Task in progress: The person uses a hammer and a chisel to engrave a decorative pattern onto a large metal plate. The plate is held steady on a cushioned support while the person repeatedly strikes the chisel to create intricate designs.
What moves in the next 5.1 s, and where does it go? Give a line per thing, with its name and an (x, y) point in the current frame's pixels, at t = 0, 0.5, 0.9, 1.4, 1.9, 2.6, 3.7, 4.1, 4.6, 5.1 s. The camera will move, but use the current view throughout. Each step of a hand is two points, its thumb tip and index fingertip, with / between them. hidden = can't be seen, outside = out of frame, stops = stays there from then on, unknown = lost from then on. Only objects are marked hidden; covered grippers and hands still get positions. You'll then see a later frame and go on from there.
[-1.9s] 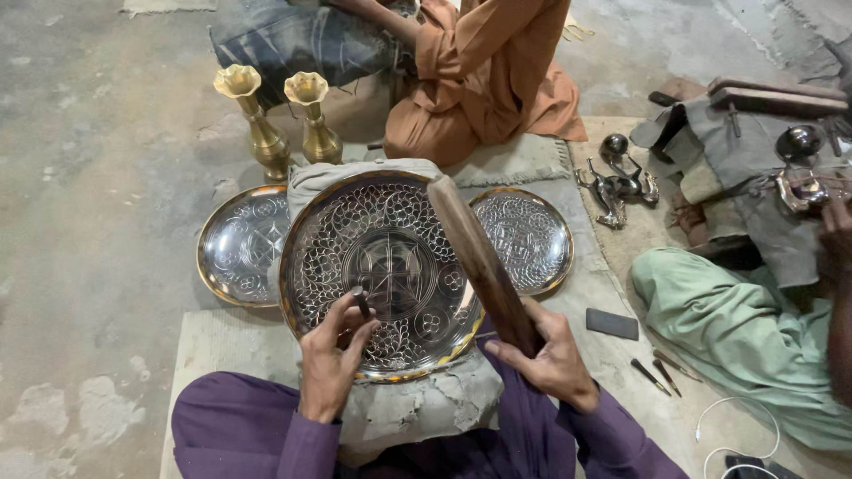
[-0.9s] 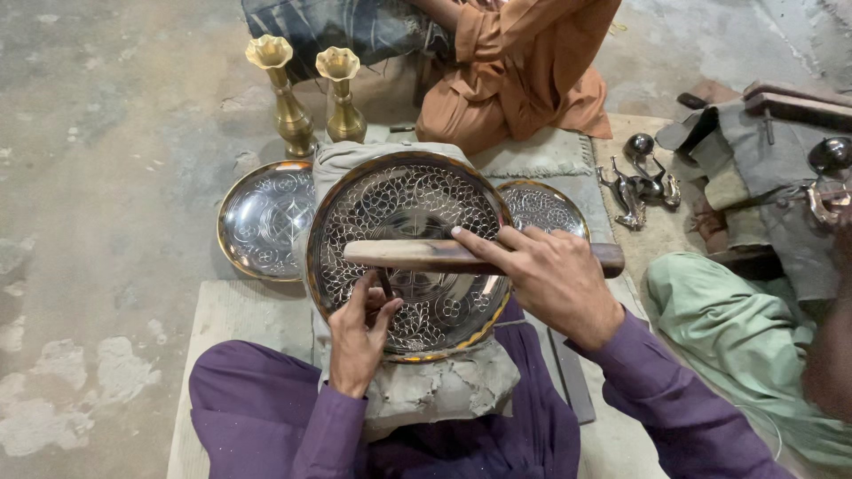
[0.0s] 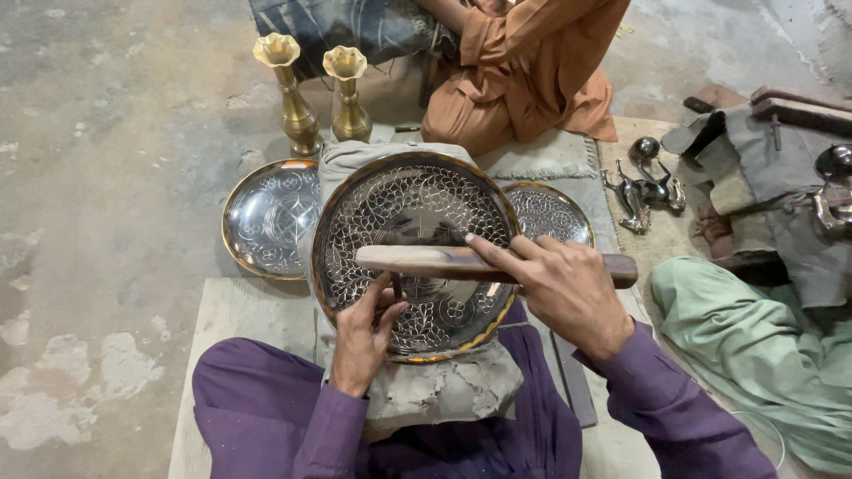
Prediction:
long wooden mallet stick: (495, 263) (504, 227) (523, 230) (589, 299) (533, 250) (501, 272) (512, 277) (509, 282) (531, 284) (537, 290)
small dark chisel: (397, 286) (344, 305) (302, 325) (412, 274) (447, 276) (456, 273) (460, 275) (455, 275) (448, 277) (454, 285)
left hand: (400, 302)/(392, 270) (364, 323)/(344, 295) (328, 345)/(305, 311) (416, 300)/(412, 253) (439, 296)/(451, 262) (443, 298)/(462, 263) (441, 299)/(460, 267) (439, 300)/(460, 266) (433, 297)/(450, 263) (435, 303)/(456, 273)
right hand: (512, 275)/(473, 226) (512, 277)/(529, 246) (502, 287)/(516, 259) (513, 335)/(532, 321) (522, 333)/(532, 309) (533, 319)/(540, 296) (536, 333)/(546, 303) (546, 328)/(553, 288) (532, 336)/(552, 299) (542, 340)/(543, 306)

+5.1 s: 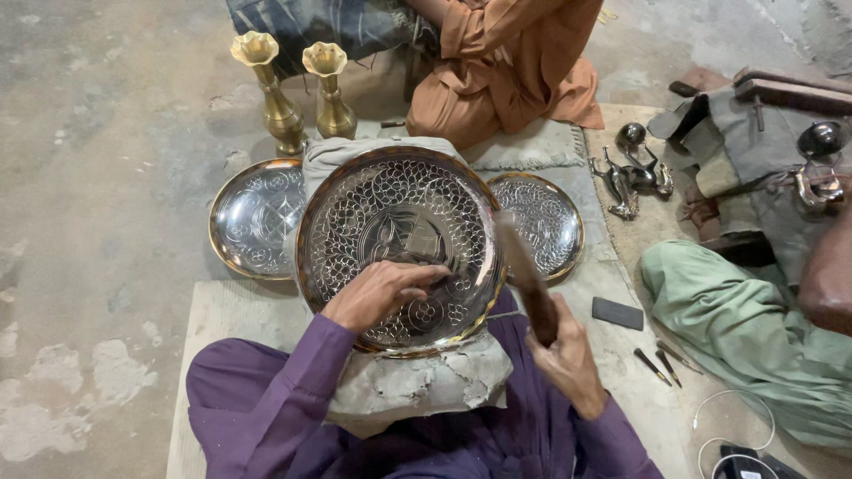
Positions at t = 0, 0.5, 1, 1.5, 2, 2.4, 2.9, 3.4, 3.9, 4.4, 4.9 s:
long wooden mallet stick: (527, 279) (496, 228) (475, 232) (505, 270) (506, 284) (540, 293) (543, 318) (556, 335) (550, 317) (526, 276) (502, 215)
small dark chisel: (445, 278) (428, 268) (414, 264) (441, 271) (451, 272) (454, 281) (460, 296) (461, 309) (455, 297) (442, 280) (416, 270)
left hand: (426, 297)/(446, 266) (419, 289)/(425, 252) (414, 290)/(412, 256) (428, 293)/(444, 259) (435, 295)/(453, 264) (431, 303)/(453, 272) (429, 307)/(459, 287) (427, 302)/(462, 295) (427, 307)/(455, 288) (421, 299)/(437, 266) (408, 292)/(410, 255)
right hand: (534, 329)/(534, 296) (532, 294)/(520, 242) (535, 282)/(509, 237) (534, 322)/(534, 284) (528, 335)/(536, 300) (520, 336)/(532, 313) (517, 347)/(529, 330) (522, 344)/(534, 330) (522, 345)/(531, 323) (531, 323)/(528, 289) (521, 281)/(511, 215)

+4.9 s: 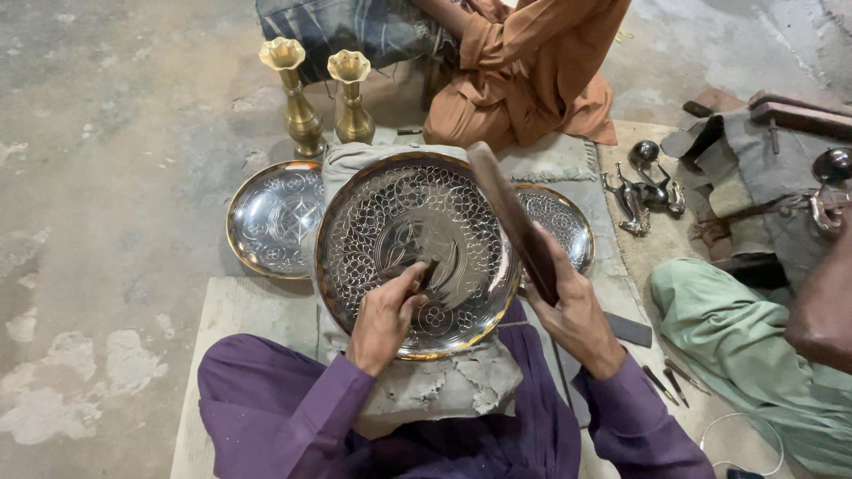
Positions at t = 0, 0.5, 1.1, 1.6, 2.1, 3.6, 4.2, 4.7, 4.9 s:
long wooden mallet stick: (516, 225) (488, 227) (515, 276) (526, 280) (531, 299) (555, 268) (478, 227) (451, 230) (452, 234)
small dark chisel: (427, 275) (416, 273) (443, 281) (448, 283) (458, 291) (439, 287) (416, 279) (402, 280) (397, 284)
left hand: (419, 297)/(422, 261) (420, 299)/(410, 261) (432, 305)/(445, 268) (434, 306)/(448, 269) (435, 312)/(458, 280) (425, 309)/(437, 275) (411, 303)/(410, 266) (409, 301)/(398, 269) (410, 303)/(393, 270)
right hand: (533, 291)/(526, 226) (529, 287)/(509, 219) (541, 324)/(545, 277) (545, 325)/(553, 290) (537, 339)/(545, 321) (530, 318)/(535, 293) (509, 283)/(492, 227) (508, 274)/(469, 219) (502, 265)/(463, 207)

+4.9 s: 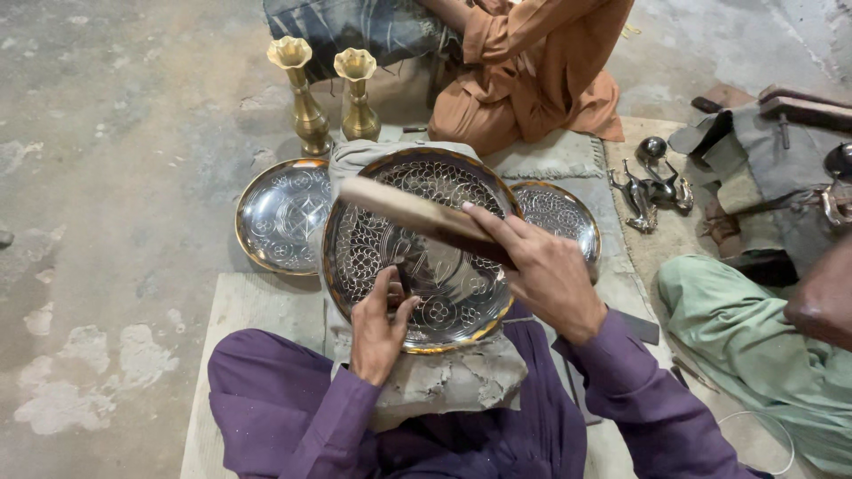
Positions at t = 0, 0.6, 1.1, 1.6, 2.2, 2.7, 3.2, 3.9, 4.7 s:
long wooden mallet stick: (457, 229) (486, 251) (507, 273) (502, 269) (547, 277) (563, 320) (558, 314) (493, 224) (455, 247)
small dark chisel: (402, 279) (435, 270) (440, 277) (445, 278) (453, 284) (461, 305) (455, 296) (421, 281) (392, 295)
left hand: (415, 298)/(399, 265) (433, 297)/(433, 262) (432, 300)/(439, 264) (433, 304)/(443, 266) (434, 310)/(451, 275) (436, 319)/(465, 296) (435, 315)/(458, 286) (412, 306)/(415, 268) (415, 309)/(393, 289)
right hand: (506, 261)/(467, 202) (530, 296)/(512, 235) (546, 299)/(528, 246) (548, 305)/(527, 250) (538, 322)/(545, 288) (535, 340)/(548, 318) (538, 336)/(547, 308) (518, 271)/(514, 215) (502, 265)/(455, 216)

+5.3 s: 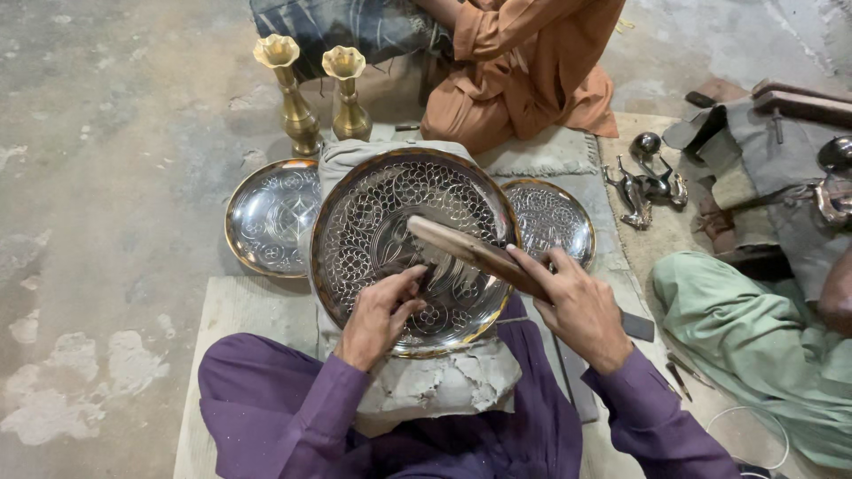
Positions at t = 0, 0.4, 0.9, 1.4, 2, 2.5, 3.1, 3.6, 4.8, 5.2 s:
long wooden mallet stick: (493, 261) (509, 272) (507, 276) (509, 281) (553, 291) (504, 309) (494, 247) (470, 250) (470, 240) (499, 272)
small dark chisel: (426, 279) (429, 281) (433, 283) (436, 285) (447, 301) (448, 302) (415, 287) (397, 292) (411, 285) (419, 291)
left hand: (423, 305)/(422, 265) (424, 305)/(427, 266) (424, 308)/(430, 267) (424, 310)/(432, 273) (426, 322)/(451, 289) (429, 322)/(451, 290) (414, 310)/(410, 271) (406, 313)/(390, 278) (418, 311)/(407, 274) (419, 311)/(414, 276)
right hand: (534, 296)/(512, 242) (539, 293)/(518, 241) (537, 292)/(517, 249) (547, 307)/(521, 257) (532, 328)/(541, 300) (541, 334)/(541, 304) (528, 285)/(520, 234) (499, 263)/(456, 216) (521, 277)/(487, 226) (525, 285)/(493, 235)

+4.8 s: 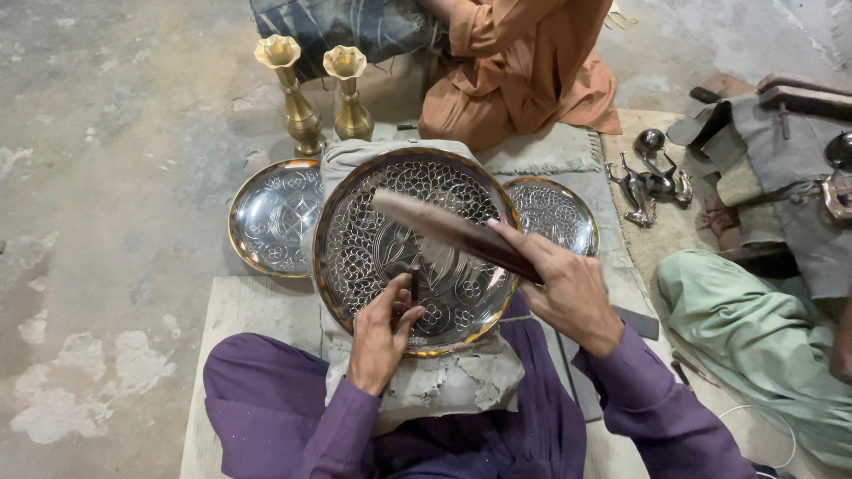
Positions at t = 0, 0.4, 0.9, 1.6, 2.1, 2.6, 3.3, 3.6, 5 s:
long wooden mallet stick: (473, 239) (502, 271) (513, 294) (507, 303) (507, 284) (476, 225) (482, 251) (502, 250) (516, 280)
small dark chisel: (414, 285) (421, 290) (444, 294) (450, 298) (437, 292) (413, 288) (408, 293) (410, 290) (432, 291)
left hand: (420, 310)/(409, 273) (422, 310)/(416, 275) (428, 319)/(445, 283) (424, 322)/(445, 285) (421, 319)/(427, 281) (413, 316)/(404, 281) (417, 311)/(400, 283) (417, 312)/(401, 278) (422, 319)/(426, 281)
right hand: (523, 276)/(489, 225) (528, 284)/(495, 234) (548, 324)/(537, 274) (546, 330)/(539, 293) (548, 308)/(522, 259) (510, 278)/(486, 219) (516, 273)/(476, 226) (518, 281)/(494, 226) (547, 309)/(520, 252)

